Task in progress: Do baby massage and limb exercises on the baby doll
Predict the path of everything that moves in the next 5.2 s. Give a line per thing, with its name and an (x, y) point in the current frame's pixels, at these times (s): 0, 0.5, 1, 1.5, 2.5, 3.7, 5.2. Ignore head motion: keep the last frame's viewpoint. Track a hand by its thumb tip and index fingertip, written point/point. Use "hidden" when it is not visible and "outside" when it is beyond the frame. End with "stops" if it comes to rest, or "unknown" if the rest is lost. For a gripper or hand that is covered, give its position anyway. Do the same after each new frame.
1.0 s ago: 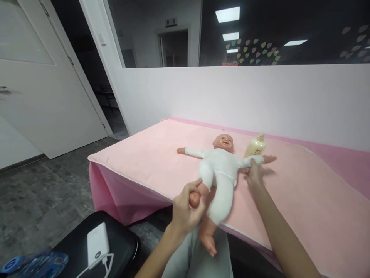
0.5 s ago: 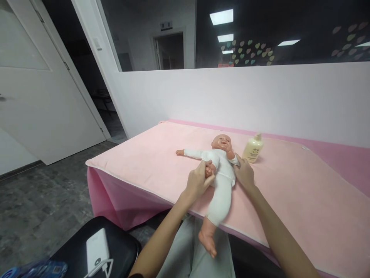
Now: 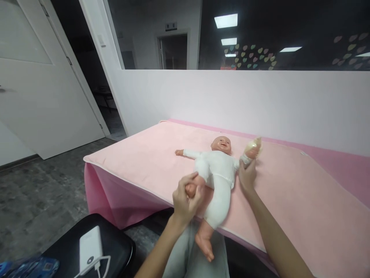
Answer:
left hand: (198, 187)/(196, 182) (207, 186)/(205, 180) (202, 172)/(201, 167) (202, 211)/(201, 209) (201, 184)/(199, 178) (208, 193)/(207, 187) (198, 192)/(196, 187)
right hand: (242, 162)/(247, 157) (239, 162)/(243, 157) (237, 166)/(237, 156) (247, 162)/(260, 157) (242, 162)/(245, 157) (243, 162)/(247, 159) (246, 163)/(249, 160)

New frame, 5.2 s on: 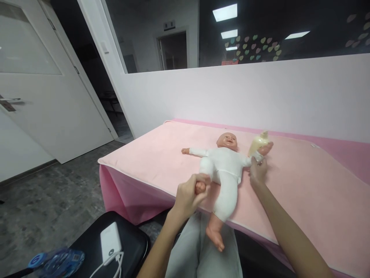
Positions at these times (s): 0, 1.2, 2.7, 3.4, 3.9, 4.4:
left hand: (207, 188)/(204, 183) (211, 185)/(210, 180) (211, 210)/(201, 181) (199, 149)/(203, 149) (202, 150)/(199, 141) (211, 156)/(214, 147)

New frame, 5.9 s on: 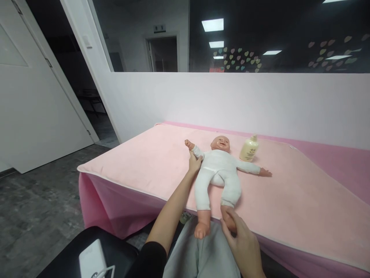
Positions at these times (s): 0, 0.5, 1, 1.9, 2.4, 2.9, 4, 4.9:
left hand: (202, 157)/(190, 146) (192, 150)/(192, 149) (210, 159)/(210, 151) (196, 149)/(198, 148) (191, 152)/(195, 151) (200, 153)/(196, 145) (207, 159)/(208, 153) (194, 150)/(194, 147)
right hand: (224, 221)/(226, 209) (226, 231)/(234, 223) (231, 174)/(231, 168) (228, 196)/(228, 187) (235, 230)/(235, 217) (249, 203)/(246, 194) (229, 201)/(227, 191) (233, 222)/(228, 213)

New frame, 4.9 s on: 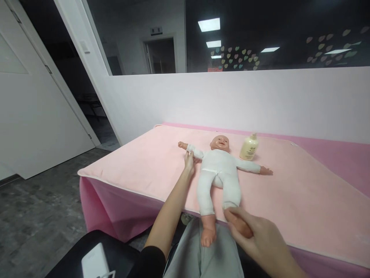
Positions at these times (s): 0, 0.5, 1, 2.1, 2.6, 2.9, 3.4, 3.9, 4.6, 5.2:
left hand: (194, 150)/(193, 148) (206, 159)/(208, 151) (206, 158)/(206, 149) (198, 154)/(196, 147) (205, 158)/(206, 150) (203, 155)/(203, 148) (195, 151)/(196, 151) unknown
right hand: (233, 222)/(228, 214) (230, 177)/(228, 170) (233, 191)/(232, 181) (242, 200)/(243, 188) (230, 182)/(230, 173) (232, 193)/(232, 183) (235, 234)/(232, 218) (242, 199)/(243, 185) (233, 187)/(235, 177) (230, 228)/(234, 213)

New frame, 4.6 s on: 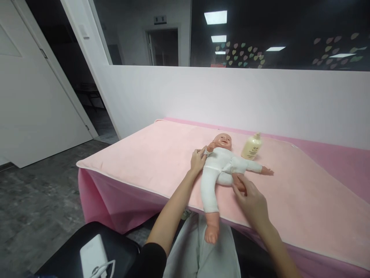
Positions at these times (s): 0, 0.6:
right hand: (235, 185)/(238, 176) (232, 225)/(236, 211)

